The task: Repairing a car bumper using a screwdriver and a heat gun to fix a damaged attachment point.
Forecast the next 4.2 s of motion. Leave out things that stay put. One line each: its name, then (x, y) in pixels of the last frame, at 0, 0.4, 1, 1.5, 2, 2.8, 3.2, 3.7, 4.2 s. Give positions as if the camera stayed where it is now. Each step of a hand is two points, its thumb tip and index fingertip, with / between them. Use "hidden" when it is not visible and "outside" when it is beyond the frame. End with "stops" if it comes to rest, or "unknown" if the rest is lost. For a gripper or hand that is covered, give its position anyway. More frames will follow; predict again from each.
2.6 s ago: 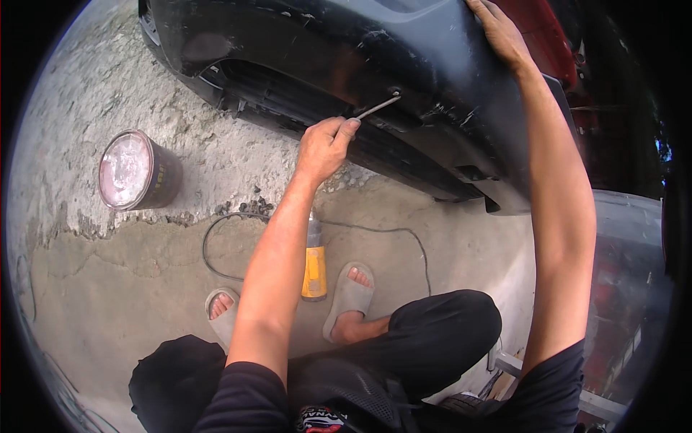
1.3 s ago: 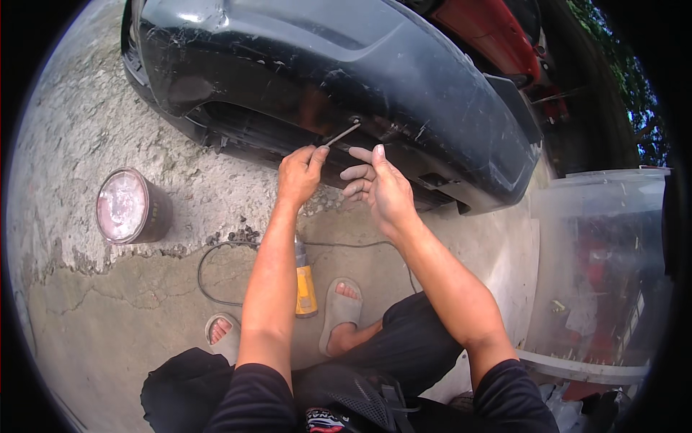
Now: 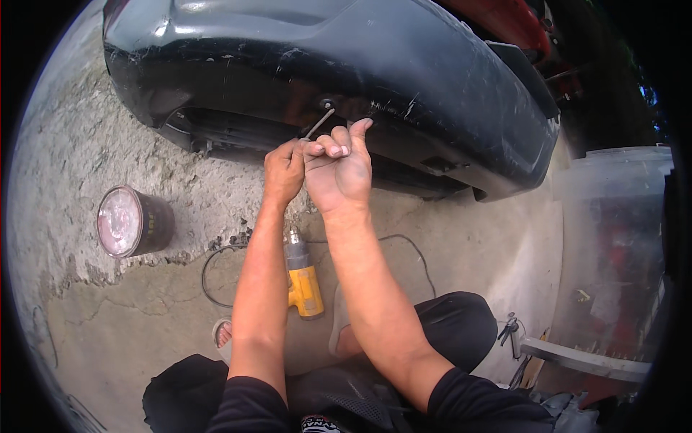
red-handled screwdriver: (308, 135) (308, 136) (317, 134) (315, 132) (321, 138) (309, 136) (320, 140) (326, 140) (327, 139)
left hand: (304, 140)/(305, 150) (304, 140)/(306, 148) (312, 137)/(306, 144) (310, 137)/(304, 145) (317, 140)/(316, 153) (307, 140)/(299, 149) (316, 144)/(312, 158) (321, 142)/(321, 154) (322, 142)/(322, 153)
right hand: (372, 124)/(350, 136) (368, 122)/(349, 144) (373, 122)/(346, 116) (371, 111)/(335, 118) (354, 111)/(325, 127) (367, 120)/(327, 123) (376, 122)/(328, 125) (376, 119)/(335, 123) (376, 119)/(335, 122)

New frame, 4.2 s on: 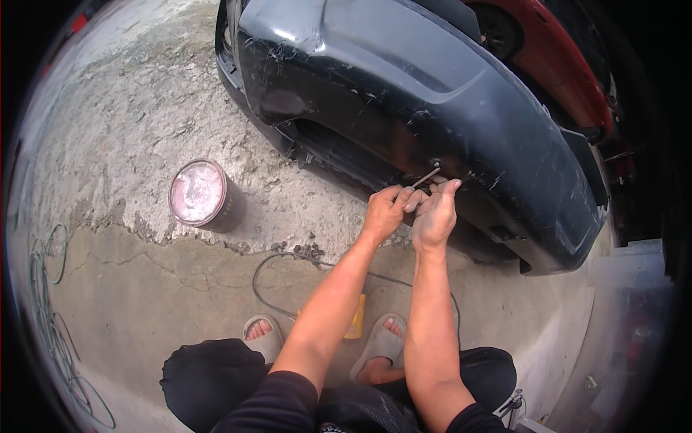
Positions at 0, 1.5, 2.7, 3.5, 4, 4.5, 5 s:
red-handled screwdriver: (413, 186) (410, 182) (412, 183) (419, 180) (423, 183) (423, 187) (385, 191)
left hand: (409, 187)/(405, 197) (407, 185)/(397, 194) (409, 185)/(400, 195) (413, 182)/(402, 187) (416, 185)/(407, 190) (419, 189)/(411, 193) (384, 192)/(382, 202)
right hand: (463, 181)/(426, 174) (463, 181)/(423, 172) (462, 181)/(423, 174) (459, 207)/(456, 194) (460, 224)/(462, 203) (451, 207)/(449, 192) (458, 183)/(451, 204)

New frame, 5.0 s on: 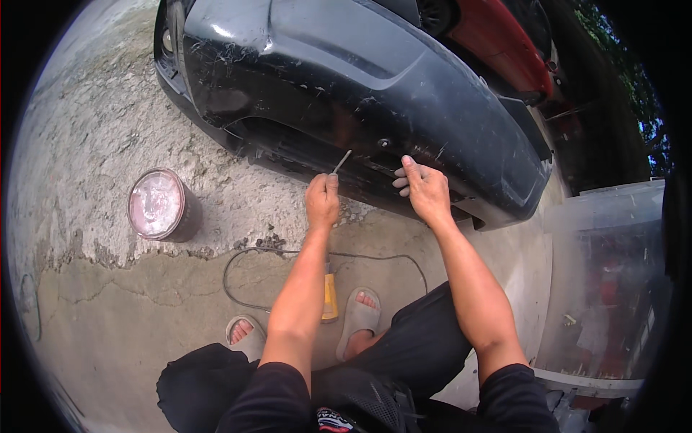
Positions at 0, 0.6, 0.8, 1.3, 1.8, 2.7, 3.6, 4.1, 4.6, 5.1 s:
red-handled screwdriver: (334, 172) (337, 177) (342, 176) (346, 174) (353, 177) (323, 172) (322, 174) (330, 178) (338, 168) (343, 162)
left hand: (334, 173)/(333, 183) (338, 179)/(332, 190) (340, 177)/(334, 187) (345, 177)/(335, 190) (352, 178)/(345, 193) (322, 174)/(324, 188) (323, 177)/(322, 193) (330, 181)/(327, 195) (339, 170)/(330, 178) (343, 164)/(337, 172)
right hand: (405, 155)/(400, 175) (399, 155)/(395, 179) (398, 154)/(396, 180) (398, 154)/(396, 179) (395, 153)/(390, 172) (390, 149)/(377, 150) (387, 139)/(370, 141) (385, 148)/(368, 147) (375, 154)/(365, 151) (371, 155)/(363, 156)

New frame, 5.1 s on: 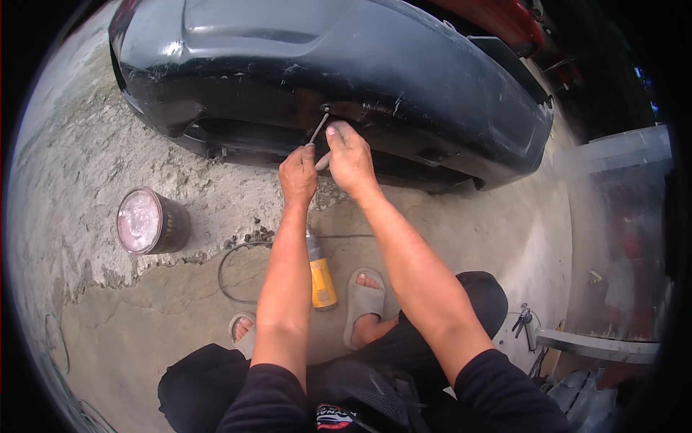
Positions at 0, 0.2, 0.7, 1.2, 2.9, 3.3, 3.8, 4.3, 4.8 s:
red-handled screwdriver: (311, 142) (304, 144) (302, 143) (348, 171) (406, 191) (383, 201) (349, 200) (333, 198) (317, 193)
left hand: (310, 144)/(309, 153) (306, 144)/(307, 155) (303, 145)/(305, 152) (347, 172)/(338, 183) (407, 194)/(397, 204) (387, 204)/(382, 205) (362, 199)/(356, 199) (345, 195)/(342, 197) (314, 193)/(317, 208)
right hand: (330, 127)/(326, 131) (321, 129)/(318, 133) (318, 138)/(324, 126) (423, 194)/(420, 177) (419, 188)/(418, 194) (380, 181)/(384, 176) (327, 128)/(325, 126) (340, 121)/(330, 144) (344, 104)/(332, 135)

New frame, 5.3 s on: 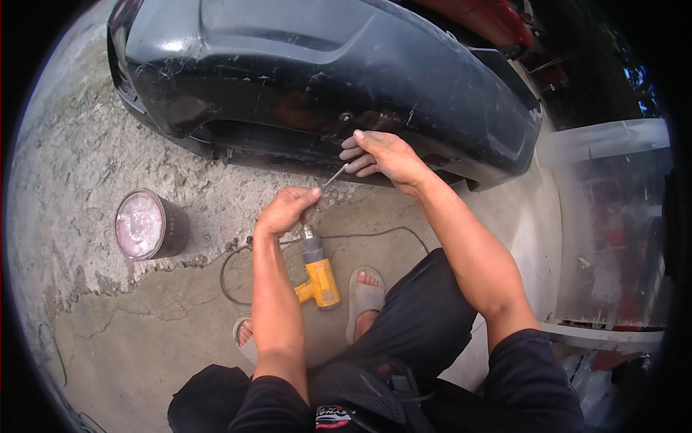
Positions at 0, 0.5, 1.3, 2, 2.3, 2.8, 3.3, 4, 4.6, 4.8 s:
red-handled screwdriver: (321, 191) (354, 166) (379, 189) (387, 185) (382, 181) (389, 184) (364, 178) stops
left hand: (319, 187)/(324, 206) (350, 166)/(354, 192) (373, 161)/(385, 190) (375, 159)/(391, 185) (372, 156)/(387, 182) (384, 169)/(395, 197) (357, 164)/(377, 188) (352, 157)/(373, 183) (352, 154)/(374, 179) (351, 154)/(373, 178)
right hand: (358, 128)/(347, 147) (378, 138)/(375, 148) (382, 134)/(381, 144) (412, 110)/(434, 83) (402, 119)/(432, 83) (381, 132)/(428, 81) unknown

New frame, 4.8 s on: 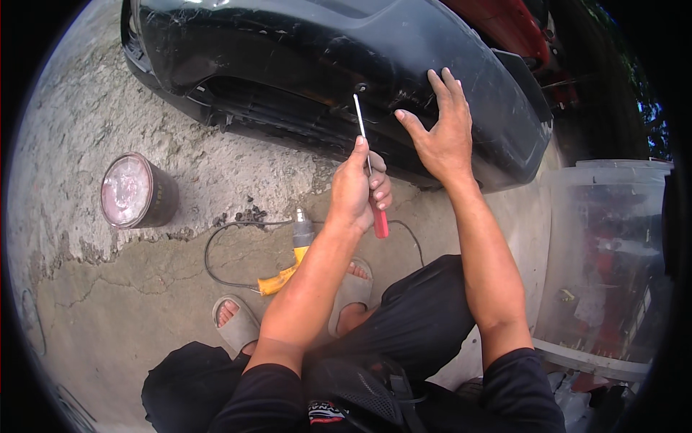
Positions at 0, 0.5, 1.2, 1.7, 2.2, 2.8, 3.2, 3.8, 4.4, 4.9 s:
red-handled screwdriver: (370, 167) (386, 170) (466, 185) (459, 256) (425, 215) (433, 208) stops
yellow and grey heat gun: (303, 251) (303, 251) (303, 251) (303, 261) (291, 258) (373, 246) (391, 230) (388, 229) (392, 230) (385, 232)
left hand: (357, 137)/(377, 165) (374, 150)/(401, 170) (470, 176)/(469, 183) (307, 275)/(297, 263) (274, 287)/(271, 259) (363, 291)/(353, 250) (380, 268)/(366, 240) (371, 266)/(360, 238) (375, 255)/(365, 236) (366, 267)/(359, 240)
right hand: (401, 113)/(435, 73) (427, 144)/(431, 131) (447, 238)/(442, 223) (451, 284)/(447, 277) (418, 236)/(412, 235) (434, 237)/(424, 237) (436, 243)/(428, 241) (439, 234)/(429, 241) (437, 231)/(427, 239) (436, 231)/(425, 233)

